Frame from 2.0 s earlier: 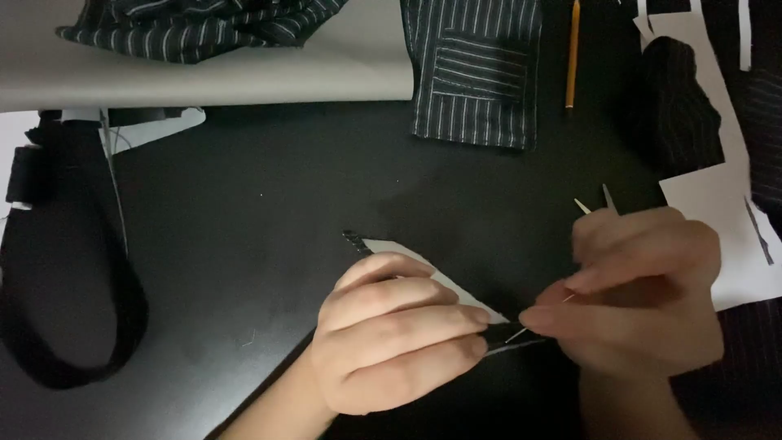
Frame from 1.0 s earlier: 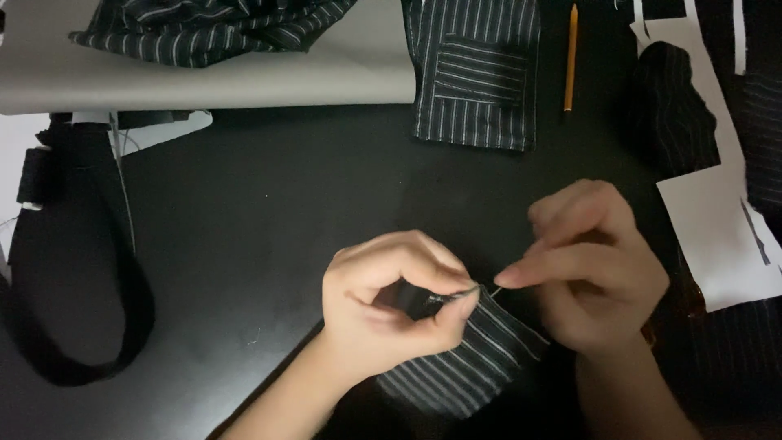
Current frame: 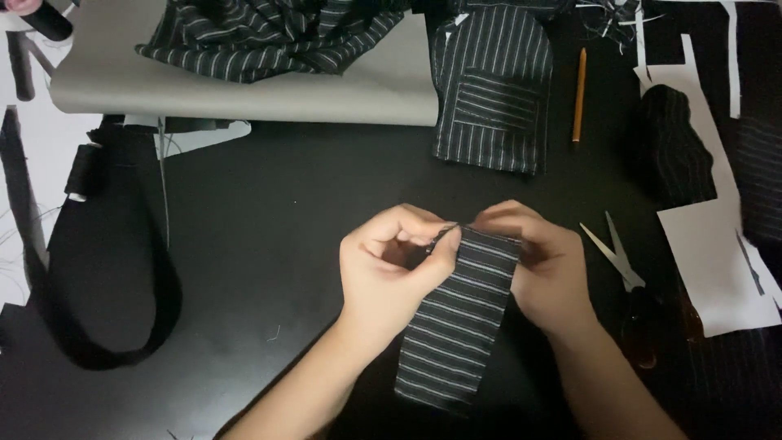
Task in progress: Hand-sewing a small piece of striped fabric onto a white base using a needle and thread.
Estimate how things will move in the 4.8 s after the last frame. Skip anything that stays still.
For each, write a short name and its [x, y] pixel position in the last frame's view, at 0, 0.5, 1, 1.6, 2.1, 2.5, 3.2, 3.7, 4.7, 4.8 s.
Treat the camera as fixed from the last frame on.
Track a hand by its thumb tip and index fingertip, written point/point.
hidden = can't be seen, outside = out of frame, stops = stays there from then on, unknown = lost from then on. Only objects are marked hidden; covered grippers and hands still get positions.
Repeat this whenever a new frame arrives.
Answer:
small striped fabric piece with white backing: [461, 318] [465, 328] [459, 312] [439, 274] [446, 286] [444, 287] [419, 320] [437, 293] [446, 276] [445, 276]
left hand: [459, 239]/[453, 238] [475, 246]/[465, 245] [468, 241]/[460, 239] [433, 210]/[434, 208] [459, 227]/[455, 215] [461, 227]/[466, 217] [459, 236]/[475, 233] [456, 235]/[471, 228] [451, 220]/[452, 209] [450, 219]/[452, 207]
right hand: [476, 257]/[473, 232] [476, 263]/[497, 222] [480, 230]/[487, 242] [624, 210]/[616, 207] [482, 243]/[484, 251] [489, 238]/[489, 253] [483, 242]/[475, 253] [483, 233]/[476, 250] [488, 246]/[479, 246] [489, 246]/[478, 243]

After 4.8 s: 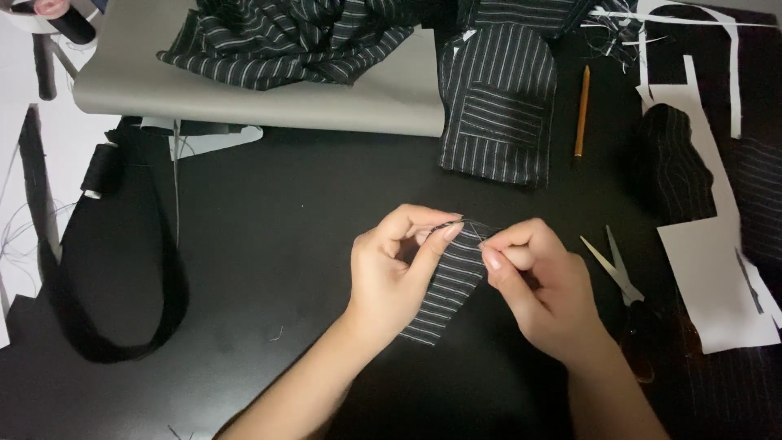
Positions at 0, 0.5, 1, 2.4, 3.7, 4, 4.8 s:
small striped fabric piece with white backing: [447, 281] [456, 269] [457, 265] [455, 330] [482, 302] [484, 305] [477, 325]
sewing needle with thread: [478, 236] [474, 246] [467, 223] hidden [512, 272] [510, 269] [504, 268]
left hand: [454, 226]/[456, 214] [450, 245]/[470, 244] [452, 237]/[462, 237] [495, 283]/[497, 275] [488, 275]/[492, 268] [492, 277]/[495, 269] [497, 275]/[496, 266]
right hand: [491, 253]/[480, 250] [486, 259]/[484, 265] [479, 252]/[468, 255] [526, 217]/[529, 219] [542, 239]/[520, 258] [542, 237]/[519, 252] [511, 258]/[504, 265]

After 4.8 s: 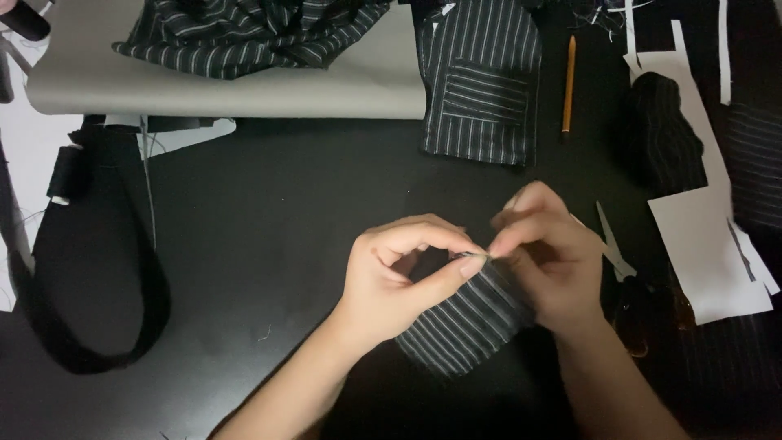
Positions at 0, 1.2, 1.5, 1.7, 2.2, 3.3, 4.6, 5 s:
small striped fabric piece with white backing: [462, 318] [438, 299] [421, 280] [425, 279] [429, 282] [431, 289] [433, 301] [424, 344]
sewing needle with thread: [489, 255] hidden hidden hidden [463, 217] [459, 219] [468, 229] [479, 235]
left hand: [480, 265]/[479, 255] [459, 233]/[454, 224] [423, 207]/[426, 204] [425, 209]/[429, 202] [443, 217]/[442, 208] [448, 229]/[464, 221] [471, 247]/[474, 240] [473, 264]/[471, 250]
right hand: [496, 245]/[489, 253] [460, 227]/[467, 224] [615, 259]/[691, 213] [673, 200]/[671, 212] [475, 235]/[472, 237] [473, 230]/[463, 239] [467, 232]/[453, 234] [470, 227]/[470, 243]

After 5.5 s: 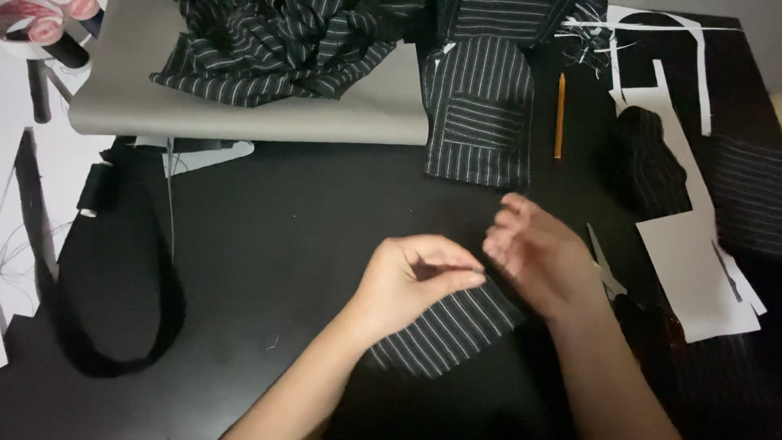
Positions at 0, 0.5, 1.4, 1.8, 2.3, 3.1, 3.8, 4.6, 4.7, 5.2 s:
small striped fabric piece with white backing: [446, 330] [451, 350] [460, 305] [462, 308] [467, 308] [452, 311] [459, 306] [464, 320] [470, 322] [467, 315]
sewing needle with thread: [543, 208] [605, 170] hidden hidden hidden [550, 185] [494, 265] [489, 262] [487, 264] hidden
left hand: [484, 282]/[484, 267] [479, 288]/[483, 278] [446, 218]/[452, 237] [457, 246]/[457, 233] [459, 247]/[460, 238] [469, 269]/[472, 261] [466, 269]/[473, 264] [477, 266]/[477, 262] [477, 269]/[475, 265] [458, 249]/[457, 240]
right hand: [510, 222]/[512, 200] [595, 181]/[599, 191] [470, 248]/[516, 253] [473, 249]/[523, 256] [475, 251]/[522, 256] [549, 203]/[532, 179] [525, 228]/[499, 248] [501, 241]/[494, 253] [493, 245]/[489, 260] [491, 222]/[483, 214]

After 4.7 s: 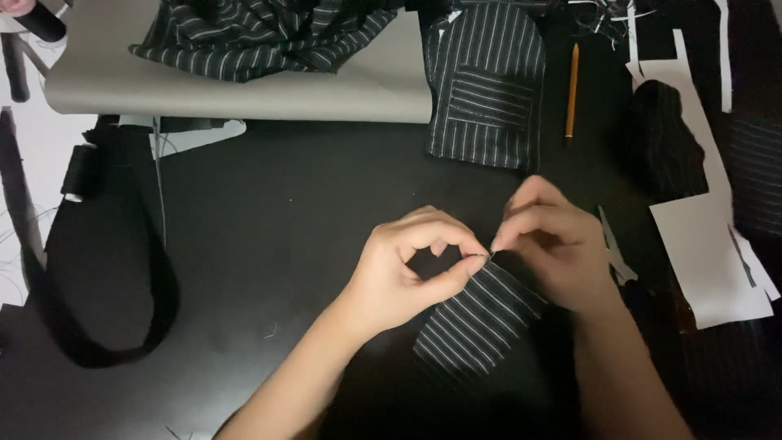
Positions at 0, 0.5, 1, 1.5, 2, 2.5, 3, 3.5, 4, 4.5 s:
small striped fabric piece with white backing: [475, 318] [471, 308] [469, 306] [464, 307] [461, 287] [465, 274] [460, 273] [433, 229] [460, 263] [463, 268]
sewing needle with thread: [492, 254] hidden hidden hidden hidden hidden hidden hidden [530, 190] [482, 215]
left hand: [483, 261]/[481, 257] [462, 238]/[460, 228] [457, 243]/[453, 231] [452, 237]/[450, 227] [445, 221]/[443, 213] [451, 215]/[451, 206] [445, 214]/[447, 209] [394, 182]/[394, 177] [436, 205]/[434, 196] [441, 210]/[440, 203]
right hand: [499, 234]/[494, 249] [498, 209]/[489, 200] [471, 227]/[472, 241] [478, 224]/[472, 246] [534, 206]/[541, 221] [522, 203]/[514, 197] [503, 233]/[501, 241] [603, 214]/[611, 227] [529, 205]/[514, 183] [492, 230]/[486, 229]

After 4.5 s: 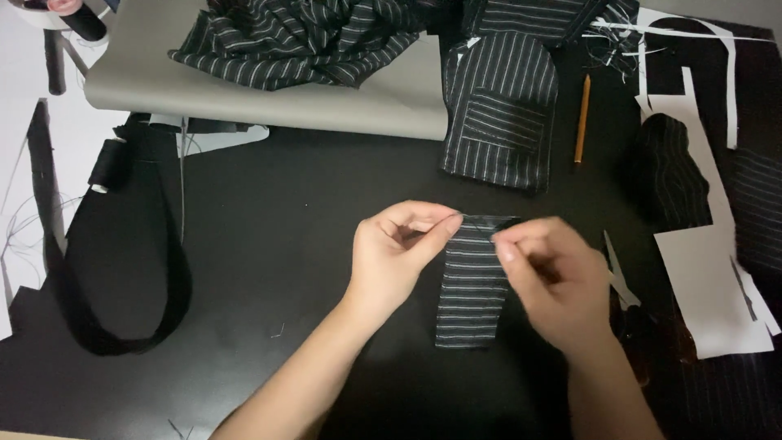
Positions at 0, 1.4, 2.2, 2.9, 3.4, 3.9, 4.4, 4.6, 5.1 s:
small striped fabric piece with white backing: [474, 281] [471, 299] [460, 314] [476, 335] [480, 352] [478, 317] [492, 317] [494, 318] [485, 319]
sewing needle with thread: [495, 231] [471, 220] [492, 253] hidden hidden hidden hidden hidden hidden
left hand: [456, 224]/[455, 217] [471, 238]/[479, 238] [486, 254]/[489, 258] [495, 271]/[496, 266] [496, 286]/[496, 288] [487, 257]/[487, 249] [482, 259]/[487, 248] [490, 266]/[494, 252] [477, 274]/[494, 281]
right hand: [504, 246]/[498, 244] [481, 246]/[473, 242] [495, 236]/[489, 241] [555, 225]/[551, 207] [641, 186]/[634, 197] [487, 270]/[490, 246] [492, 260]/[489, 257] [498, 267]/[497, 263] [562, 238]/[551, 211]

